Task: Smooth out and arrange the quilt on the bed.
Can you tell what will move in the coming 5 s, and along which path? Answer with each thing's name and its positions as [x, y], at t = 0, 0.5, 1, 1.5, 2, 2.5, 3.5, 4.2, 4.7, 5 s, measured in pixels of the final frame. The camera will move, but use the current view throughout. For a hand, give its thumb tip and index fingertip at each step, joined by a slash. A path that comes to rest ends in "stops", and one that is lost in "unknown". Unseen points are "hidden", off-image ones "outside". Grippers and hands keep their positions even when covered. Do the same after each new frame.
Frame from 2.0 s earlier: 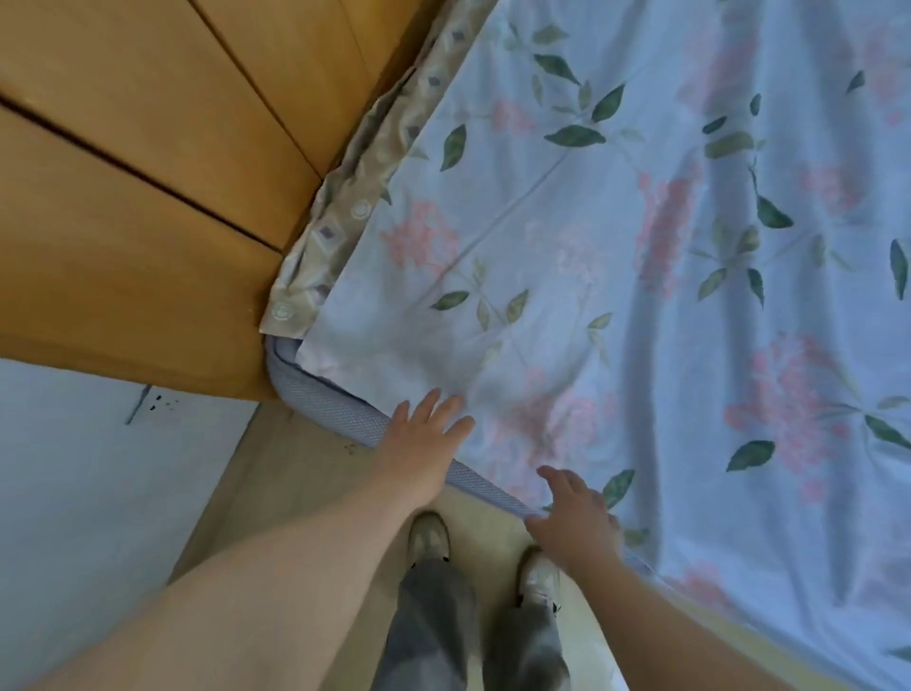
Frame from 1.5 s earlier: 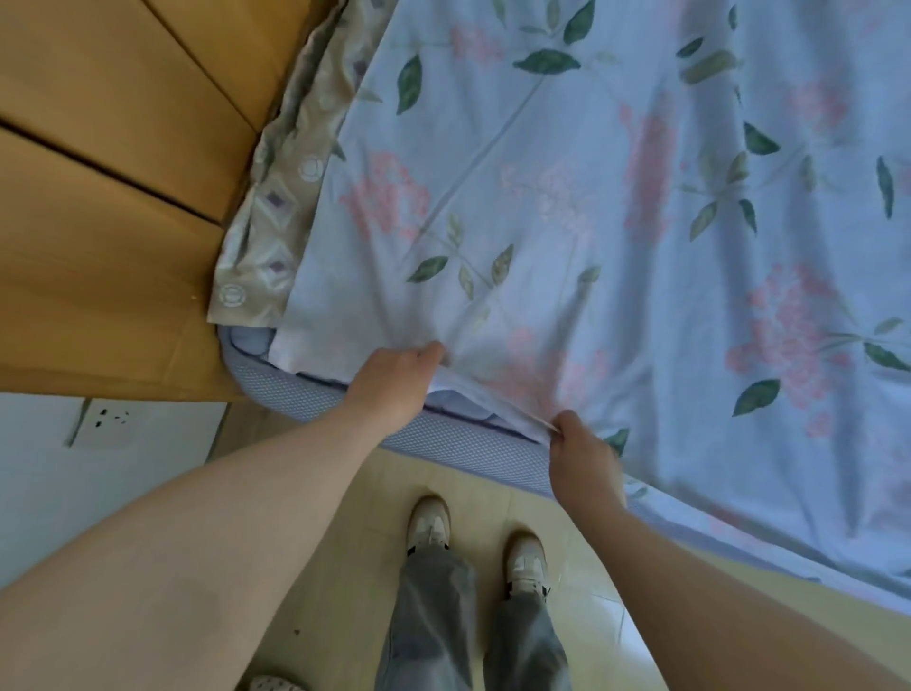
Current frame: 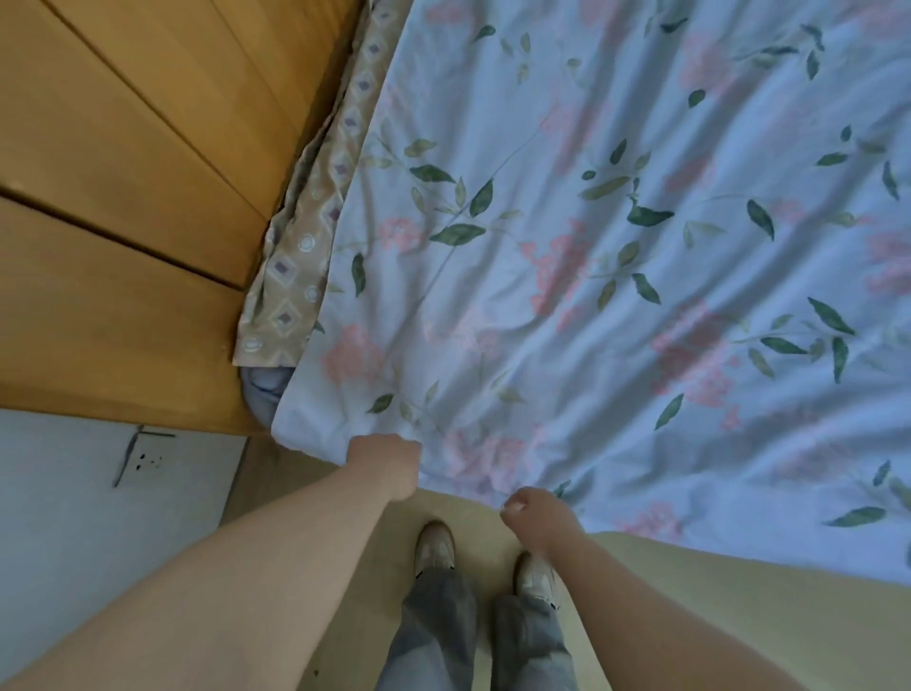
pale blue floral quilt: [641, 264] [775, 267] [860, 342] outside outside outside outside outside outside outside
left hand: [408, 460]/[411, 451] [713, 459]/[713, 453] [821, 484]/[816, 475] [908, 532]/[887, 499] outside outside outside outside outside outside
right hand: [511, 509]/[507, 512] [790, 522]/[775, 497] outside/[909, 499] outside outside outside outside outside outside outside

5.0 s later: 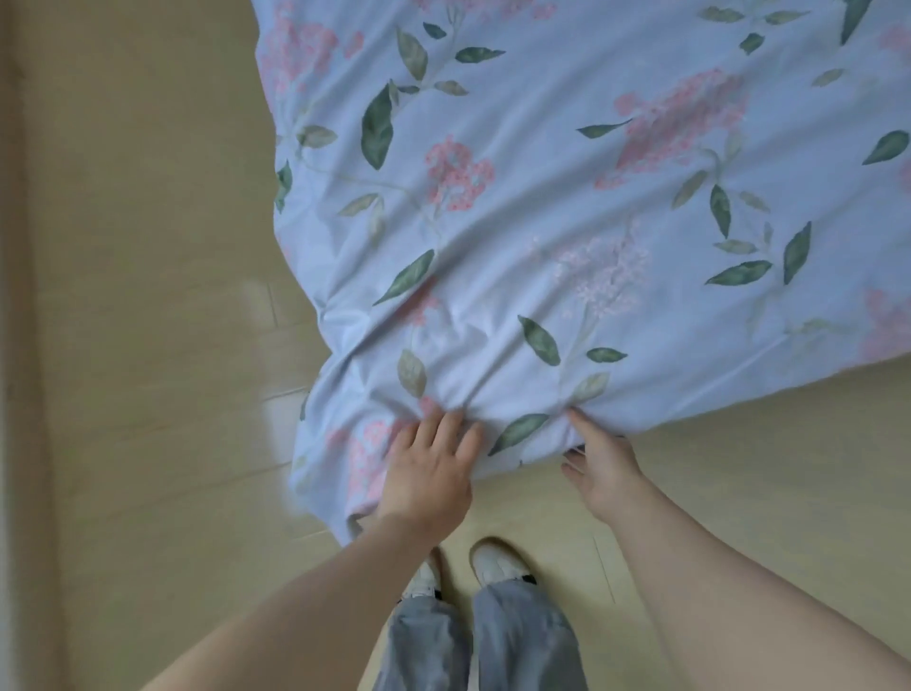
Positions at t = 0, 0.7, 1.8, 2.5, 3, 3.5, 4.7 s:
pale blue floral quilt: [569, 199] [633, 207] [851, 101] [843, 117] outside outside outside
left hand: [457, 493]/[471, 436] [468, 463]/[464, 482] [668, 453]/[671, 442] [868, 334]/[842, 319] outside outside outside
right hand: [561, 407]/[568, 417] [647, 413]/[664, 434] [852, 444]/[838, 445] outside outside outside outside

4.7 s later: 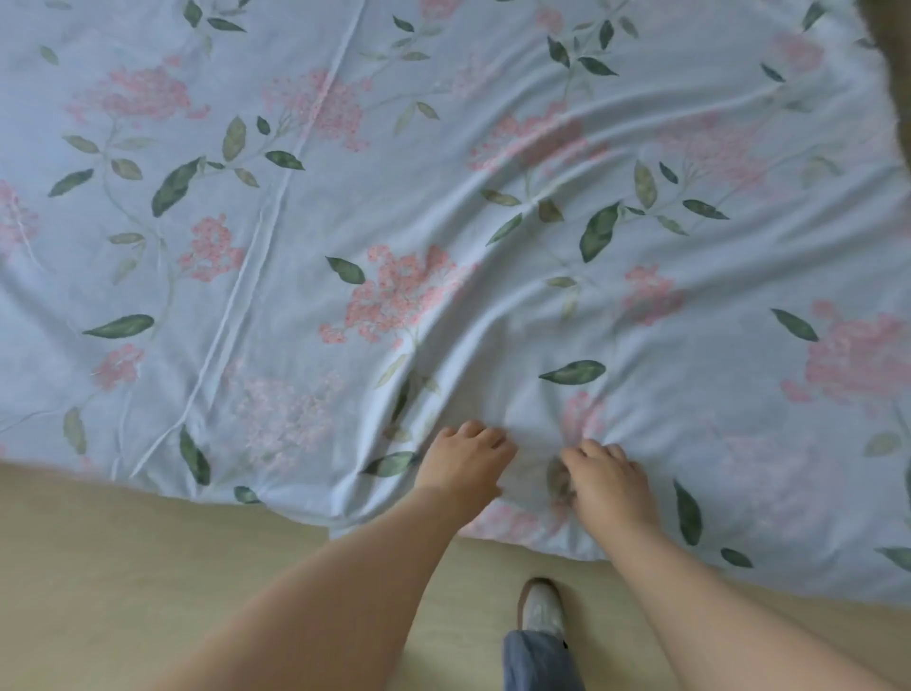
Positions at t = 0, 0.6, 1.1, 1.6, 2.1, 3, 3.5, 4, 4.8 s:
pale blue floral quilt: [455, 256] [506, 266] [574, 282] [599, 274] [636, 296] outside stops
left hand: [496, 475]/[507, 438] [600, 507]/[594, 485] [758, 521]/[751, 483] [895, 540]/[860, 518] outside outside outside outside outside
right hand: [580, 474]/[564, 454] [708, 534]/[689, 520] [851, 522]/[817, 515] outside outside outside outside outside outside

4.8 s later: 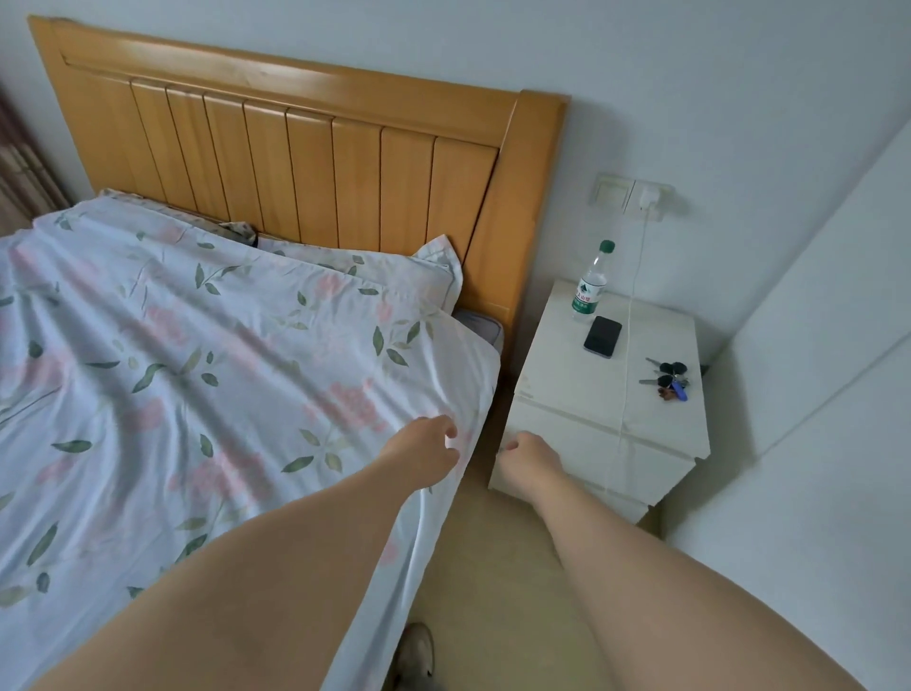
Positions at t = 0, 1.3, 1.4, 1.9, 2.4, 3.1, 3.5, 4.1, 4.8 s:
pale blue floral quilt: [185, 406] [185, 406] [335, 363] [347, 347] [353, 327] [92, 428] [92, 428] [92, 428] [199, 307]
left hand: [455, 443]/[453, 427] [448, 373]/[442, 374] [447, 374]/[443, 375] [454, 365]/[450, 369] [445, 351]/[437, 351] [368, 334]/[350, 331] [272, 357]/[241, 349] [296, 319]/[270, 310] [330, 273]/[316, 273]
right hand: [506, 448]/[503, 449] [493, 376]/[494, 381] [487, 378]/[488, 379] [501, 361]/[508, 364] [480, 335]/[490, 334] [399, 317]/[398, 323] [323, 331]/[317, 331] [335, 297]/[327, 302] [365, 268]/[364, 269]

